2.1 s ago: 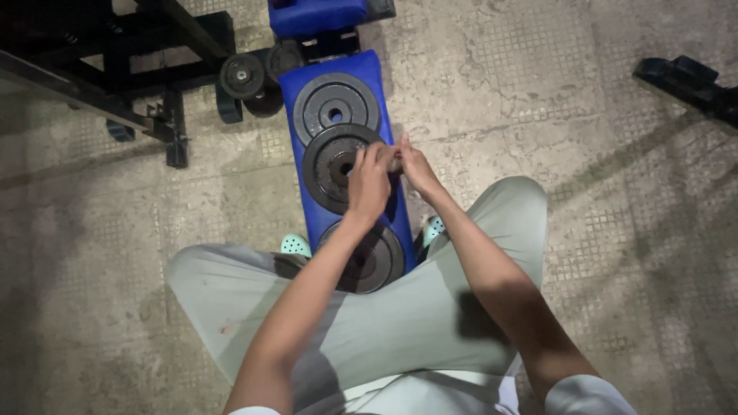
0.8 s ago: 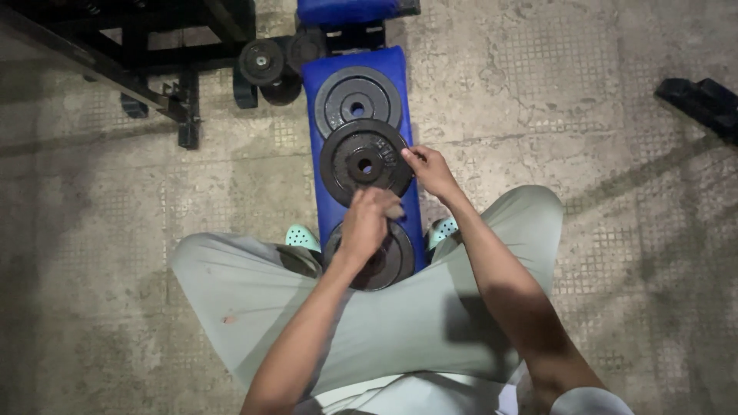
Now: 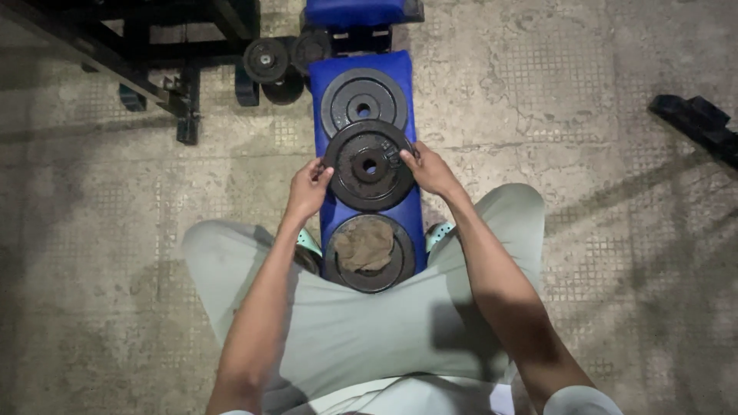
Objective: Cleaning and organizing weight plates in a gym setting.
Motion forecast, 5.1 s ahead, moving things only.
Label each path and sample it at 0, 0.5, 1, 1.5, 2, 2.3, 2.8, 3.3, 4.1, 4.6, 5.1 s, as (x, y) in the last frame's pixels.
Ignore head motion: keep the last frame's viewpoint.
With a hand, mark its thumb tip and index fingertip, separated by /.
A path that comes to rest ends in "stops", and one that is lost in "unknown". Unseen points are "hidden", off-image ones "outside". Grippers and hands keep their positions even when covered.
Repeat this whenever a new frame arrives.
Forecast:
black weight plate: (370, 165) (369, 158) (362, 121) (351, 143) (359, 165) (360, 164) (364, 163) (366, 166) (357, 167) stops
brown cleaning cloth: (364, 244) (364, 244) (364, 244) (364, 244) (364, 244) (364, 244) (380, 239) (354, 153) (382, 137) (383, 172) (380, 139)
left hand: (331, 169)/(326, 156) (330, 163)/(327, 150) (317, 130)/(309, 107) (286, 144)/(301, 130) (325, 176)/(315, 154) (327, 174)/(318, 153) (388, 248)/(377, 206) (352, 168)/(352, 153) (388, 158)/(387, 129) (373, 206)/(391, 170) (383, 153)/(387, 125)
right hand: (402, 152)/(408, 150) (408, 149)/(412, 136) (408, 128)/(411, 106) (399, 157)/(392, 135) (398, 198)/(389, 182) (399, 193)/(391, 178) (406, 150)/(407, 142) (405, 144)/(403, 142) (400, 152)/(403, 143) (405, 138)/(408, 151) (404, 136)/(400, 147)

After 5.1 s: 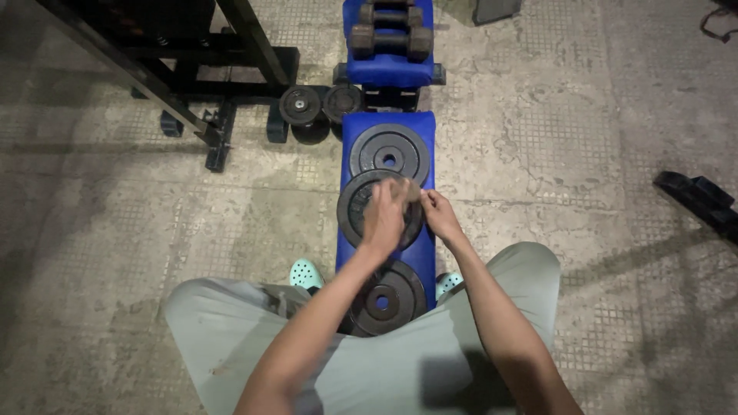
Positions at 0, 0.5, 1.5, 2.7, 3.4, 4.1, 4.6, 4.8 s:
brown cleaning cloth: (400, 191) (342, 202) (402, 211) (385, 229) (343, 181) (392, 186) (394, 235) (384, 236)
left hand: (402, 206)/(409, 181) (341, 203)/(330, 197) (399, 230)/(403, 207) (371, 248)/(386, 227) (340, 187)/(337, 176) (418, 206)/(423, 203) (389, 257)/(408, 246) (372, 258)/(392, 243)

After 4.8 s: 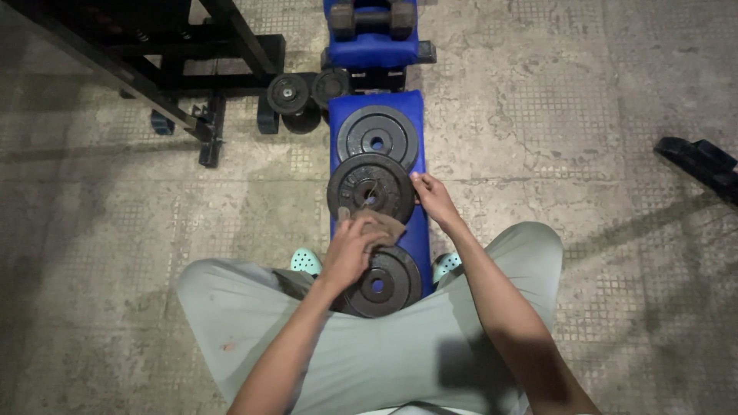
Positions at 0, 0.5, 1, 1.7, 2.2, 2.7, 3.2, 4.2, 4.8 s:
black weight plate: (370, 195) (373, 198) (375, 202) (374, 195) (375, 196) (374, 196) (371, 198) (379, 235) (379, 238)
brown cleaning cloth: (378, 227) (338, 191) (370, 166) (384, 221) (389, 261) (343, 124) (370, 130) stops
left hand: (366, 251)/(386, 234) (331, 200)/(329, 186) (378, 168)/(390, 154) (397, 239)/(406, 232) (388, 276)/(394, 254) (340, 144)/(336, 131) (334, 173)/(326, 165) (344, 226)/(342, 229) (359, 157)/(338, 127)
right hand: (414, 175)/(409, 186) (406, 178)/(408, 182) (410, 179)/(409, 185) (413, 177)/(410, 182) (413, 176)/(411, 182) (409, 178)/(409, 182) (406, 182)/(405, 184) (416, 219)/(421, 231) (417, 180)/(426, 189)

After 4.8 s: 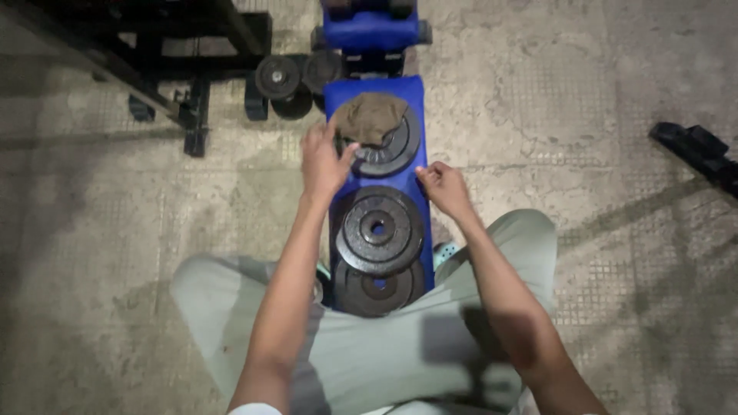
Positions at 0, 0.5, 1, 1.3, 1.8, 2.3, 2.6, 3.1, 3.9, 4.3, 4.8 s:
dark grey weight plate: (377, 138) (377, 138) (377, 138) (377, 136) (377, 134) (380, 154) (379, 167) (378, 164) (382, 157) stops
brown cleaning cloth: (369, 118) (379, 144) (385, 234) (380, 234) (380, 234) (380, 234) (380, 234) (377, 226) (387, 176) (376, 164) (379, 153)
left hand: (357, 146)/(334, 115) (368, 157)/(357, 140) (388, 230)/(377, 194) (336, 150)/(327, 138) (347, 140)/(336, 132) (339, 159)/(337, 153) (337, 168)/(334, 161) (348, 178)/(342, 164) (369, 156)/(361, 148) (371, 167)/(352, 126) (381, 132)/(374, 117)
right hand: (417, 170)/(426, 179) (410, 162)/(418, 158) (405, 161)/(417, 159) (408, 135)/(421, 136) (408, 136)/(410, 127) (421, 159)/(418, 151) (417, 176)/(418, 165) (379, 248)/(378, 215) (433, 143)/(395, 149) (406, 159)/(400, 146) (393, 176)/(389, 157)

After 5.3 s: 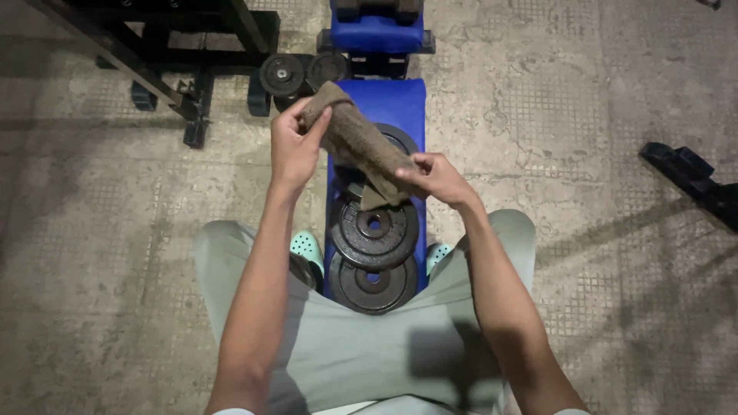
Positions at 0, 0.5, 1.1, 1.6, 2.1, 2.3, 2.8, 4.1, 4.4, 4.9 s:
brown cleaning cloth: (362, 143) (365, 150) (382, 188) (375, 180) (375, 175) (374, 173) (375, 158) (371, 159) (377, 149) (397, 156)
left hand: (330, 110)/(332, 99) (326, 117)/(328, 103) (384, 184)/(361, 133) (350, 162)/(331, 144) (390, 181)/(377, 154) (388, 171)/(375, 142) (381, 141)/(372, 116) (375, 154)/(352, 131) (391, 138)/(375, 116) (420, 169)/(416, 146)
right hand: (398, 174)/(405, 179) (404, 156)/(401, 158) (396, 186)/(387, 179) (403, 156)/(406, 139) (412, 160)/(418, 144) (412, 161)/(418, 144) (410, 160)/(417, 144) (404, 155)/(414, 139) (411, 150)/(410, 140) (437, 135)/(424, 136)

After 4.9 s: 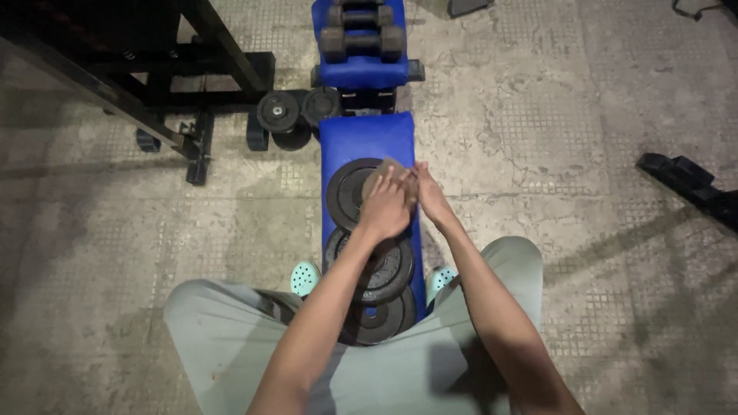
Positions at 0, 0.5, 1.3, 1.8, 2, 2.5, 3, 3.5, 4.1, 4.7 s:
brown cleaning cloth: (390, 183) (387, 214) (362, 189) (381, 190) (383, 200) (382, 204) (383, 183) (361, 179) (388, 211) (360, 128)
left hand: (411, 197)/(406, 174) (400, 239)/(404, 219) (361, 186)/(353, 170) (393, 193)/(387, 176) (395, 207)/(393, 193) (400, 211)/(398, 192) (398, 187)/(383, 167) (365, 186)/(357, 170) (402, 229)/(384, 228) (365, 135)/(356, 125)
right hand: (425, 163)/(415, 162) (413, 171)/(407, 168) (410, 176)/(405, 175) stops

